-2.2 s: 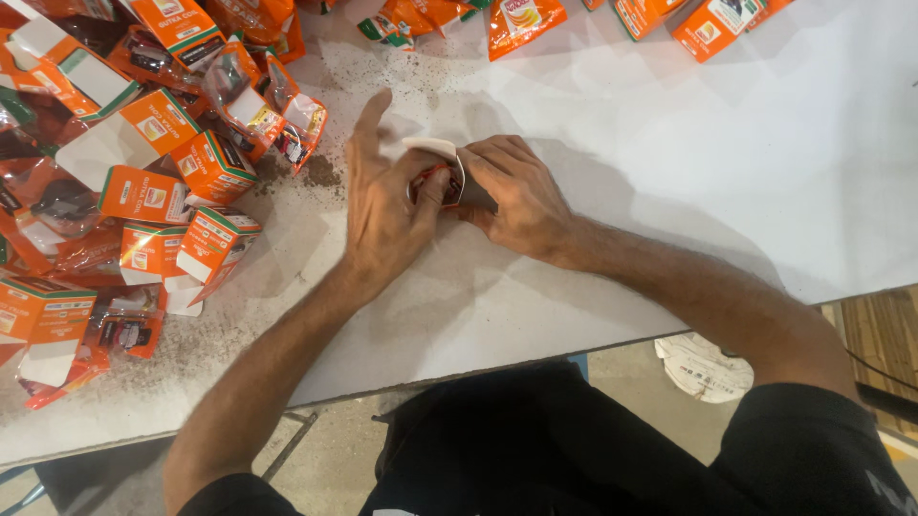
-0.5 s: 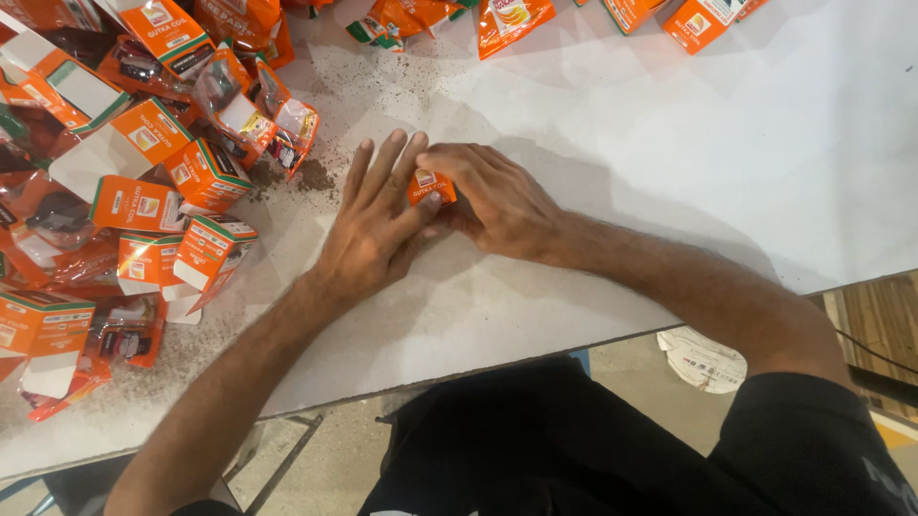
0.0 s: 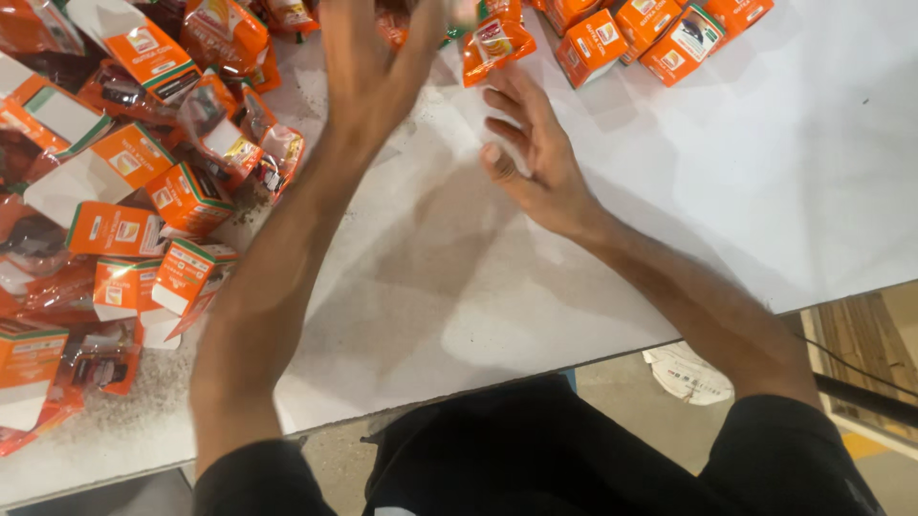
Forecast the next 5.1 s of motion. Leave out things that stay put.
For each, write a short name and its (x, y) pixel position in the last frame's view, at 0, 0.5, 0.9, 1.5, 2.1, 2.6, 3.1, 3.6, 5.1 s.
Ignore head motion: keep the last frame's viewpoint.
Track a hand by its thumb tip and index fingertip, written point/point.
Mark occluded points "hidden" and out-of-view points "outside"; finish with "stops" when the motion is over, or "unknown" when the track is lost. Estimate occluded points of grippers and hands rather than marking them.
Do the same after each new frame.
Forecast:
small orange carton: hidden (440, 155) (451, 195) (437, 203) (424, 199) (418, 193) (416, 205) (419, 206) (540, 77)
orange and clear parts pouch: hidden (423, 39) (396, 226) (434, 199) (426, 203) (422, 201) (409, 202) hidden hidden
right hand: (488, 151)/(507, 75) (461, 197)/(462, 130) (444, 232)/(447, 171) (439, 238)/(434, 180) (443, 236)/(437, 173) (439, 237)/(441, 179) (443, 233)/(430, 198) (443, 232)/(420, 198) (450, 205)/(458, 119)

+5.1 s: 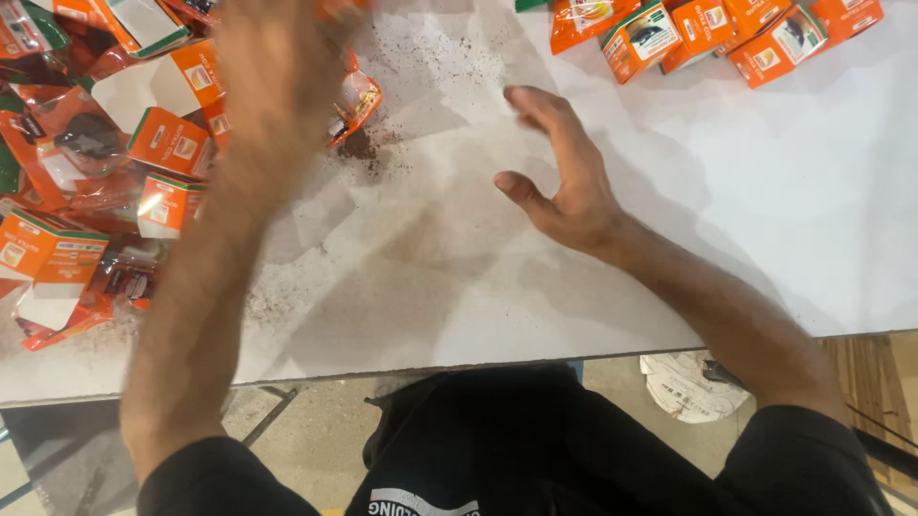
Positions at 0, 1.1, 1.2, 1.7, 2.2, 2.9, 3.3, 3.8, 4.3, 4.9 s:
small orange carton: (333, 11) (472, 175) (473, 177) (469, 172) (457, 177) (448, 171) (450, 178) (456, 186) (464, 187) (455, 174)
orange and clear parts pouch: (354, 103) (360, 110) (389, 156) (461, 164) (459, 185) (451, 176) hidden hidden hidden hidden
orange and clear parts pouch: hidden (303, 70) (356, 158) (398, 171) (444, 272) stops
left hand: (383, 55)/(379, 47) (358, 135)/(352, 105) (382, 190)/(375, 156) (482, 209)/(460, 178) (455, 169)/(443, 138) (449, 169)/(436, 155) (440, 171)/(444, 163) (456, 211)/(454, 176) (451, 220)/(451, 182) (452, 204)/(450, 173)
right hand: (501, 176)/(527, 87) (484, 209)/(499, 128) (485, 209)/(498, 130) (483, 214)/(500, 131) (470, 217)/(489, 137) (461, 214)/(463, 156) (464, 210)/(461, 180) (469, 212)/(484, 191) (490, 209)/(502, 215) (484, 214)/(471, 191)

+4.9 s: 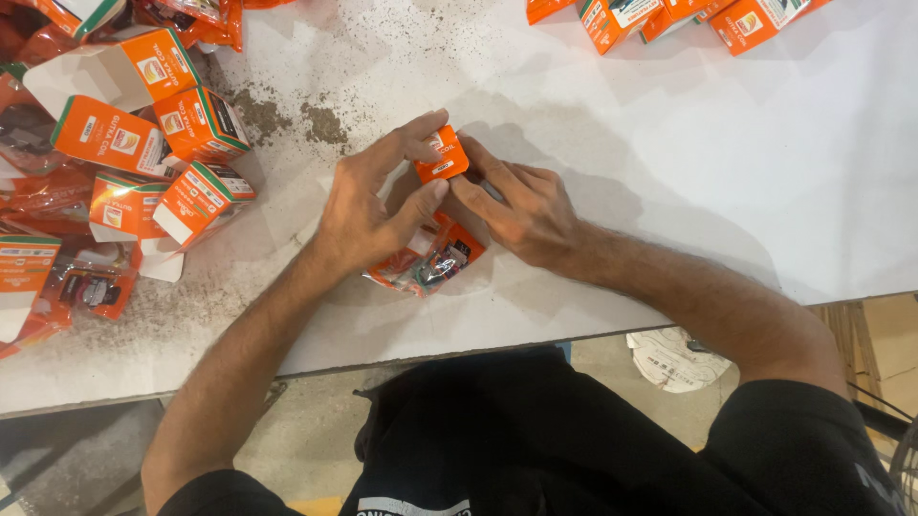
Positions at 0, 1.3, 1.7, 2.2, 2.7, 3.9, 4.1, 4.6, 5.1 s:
small orange carton: (440, 156) (440, 175) (448, 181) (438, 163) (576, 30) stops
small orange carton: (199, 126) (199, 126) (199, 126) (199, 126) (199, 126) (442, 146) (458, 176) (447, 167) (432, 178)
orange and clear parts pouch: (429, 255) (429, 255) (429, 255) (429, 255) (428, 213) (362, 152) (437, 224) (445, 164) (442, 177)
left hand: (439, 189)/(435, 155) (427, 196)/(438, 172) (432, 203)/(436, 186) (422, 198)/(434, 172) (432, 253)/(430, 216) (361, 180)/(350, 136) (421, 235)/(408, 226) (442, 194)/(433, 195) (432, 168)/(424, 150)
right hand: (471, 198)/(458, 174) (453, 200)/(461, 160) (450, 200)/(455, 157) (445, 206)/(441, 129) (457, 223)/(449, 153) (455, 191)/(462, 119) (457, 209)/(458, 151) (450, 217)/(455, 157) (450, 211)/(463, 148)

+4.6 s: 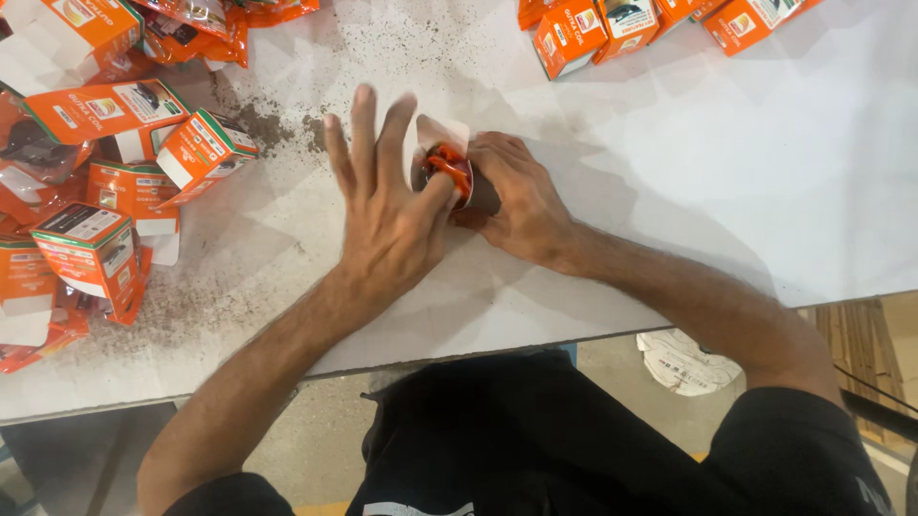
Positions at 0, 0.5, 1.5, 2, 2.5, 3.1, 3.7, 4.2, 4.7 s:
small orange carton: (448, 172) (433, 182) (443, 182) (463, 182) (477, 0) stops
small orange carton: (205, 155) (205, 155) (205, 155) (205, 155) (375, 179) (442, 155) (432, 153) (422, 162) (433, 163)
orange and clear parts pouch: hidden hidden hidden hidden hidden (278, 27) (426, 158) (412, 159) hidden
left hand: (444, 198)/(434, 199) (433, 173)/(425, 156) (441, 208)/(442, 181) (447, 210)/(454, 187) (380, 180)/(367, 151) (288, 46)/(253, 6) (450, 186)/(431, 166) (426, 155)/(430, 139) (423, 157)/(426, 136)
right hand: (453, 220)/(455, 161) (452, 214)/(462, 152) (459, 204)/(469, 163) (474, 195)/(459, 135) (437, 198)/(406, 160) (444, 200)/(455, 139) (450, 203)/(451, 141) (444, 199)/(439, 152) (447, 192)/(448, 153)

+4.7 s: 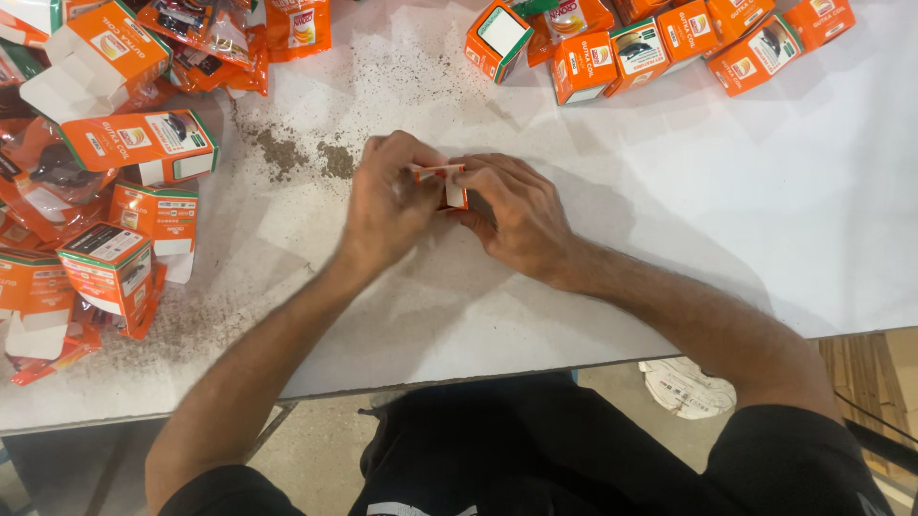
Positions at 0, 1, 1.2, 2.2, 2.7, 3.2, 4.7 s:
small orange carton: (445, 188) (453, 183) (450, 182) (517, 93) stops
small orange carton: (138, 139) (138, 139) (138, 139) (460, 162) (445, 190) (453, 188) (442, 191)
orange and clear parts pouch: hidden hidden hidden hidden (419, 219) (438, 182) hidden
left hand: (434, 181)/(437, 161) (458, 219)/(447, 198) (439, 234)/(437, 189) (351, 32)/outside (424, 220)/(410, 224) (449, 201)/(441, 197) (431, 189)/(442, 168)
right hand: (457, 214)/(459, 178) (468, 213)/(477, 163) (471, 199)/(472, 147) (462, 195)/(470, 114) (455, 222)/(452, 168) (455, 224)/(450, 162) (451, 218)/(467, 173)

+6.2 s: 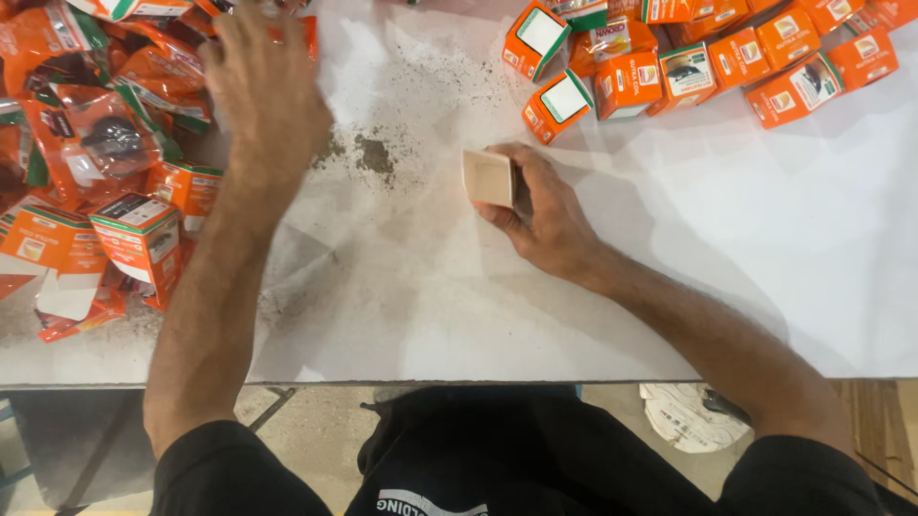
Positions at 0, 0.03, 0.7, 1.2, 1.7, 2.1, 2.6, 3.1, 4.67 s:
small orange carton: (492, 181) (489, 184) (483, 187) (498, 192) (491, 186) (465, 183) (472, 189) (476, 193) hidden
orange and clear parts pouch: (288, 44) (288, 44) (369, 58) (499, 221) (489, 186) hidden hidden hidden hidden
orange and clear parts pouches: hidden hidden (386, 114) (365, 115) stops
left hand: (314, 92)/(303, 34) (293, 94)/(275, 28) (386, 67)/(350, 25) (479, 227)/(490, 222) (477, 189)/(465, 171) (466, 180)/(465, 167) (468, 198)/(469, 171) (473, 226)/(468, 206) unknown
right hand: (480, 210)/(495, 154) (479, 210)/(494, 155) (473, 216)/(486, 156) (495, 210)/(497, 167) (484, 215)/(492, 165) (477, 220)/(478, 172) (478, 220)/(493, 192) (484, 221)/(505, 181) (472, 185)/(510, 83)

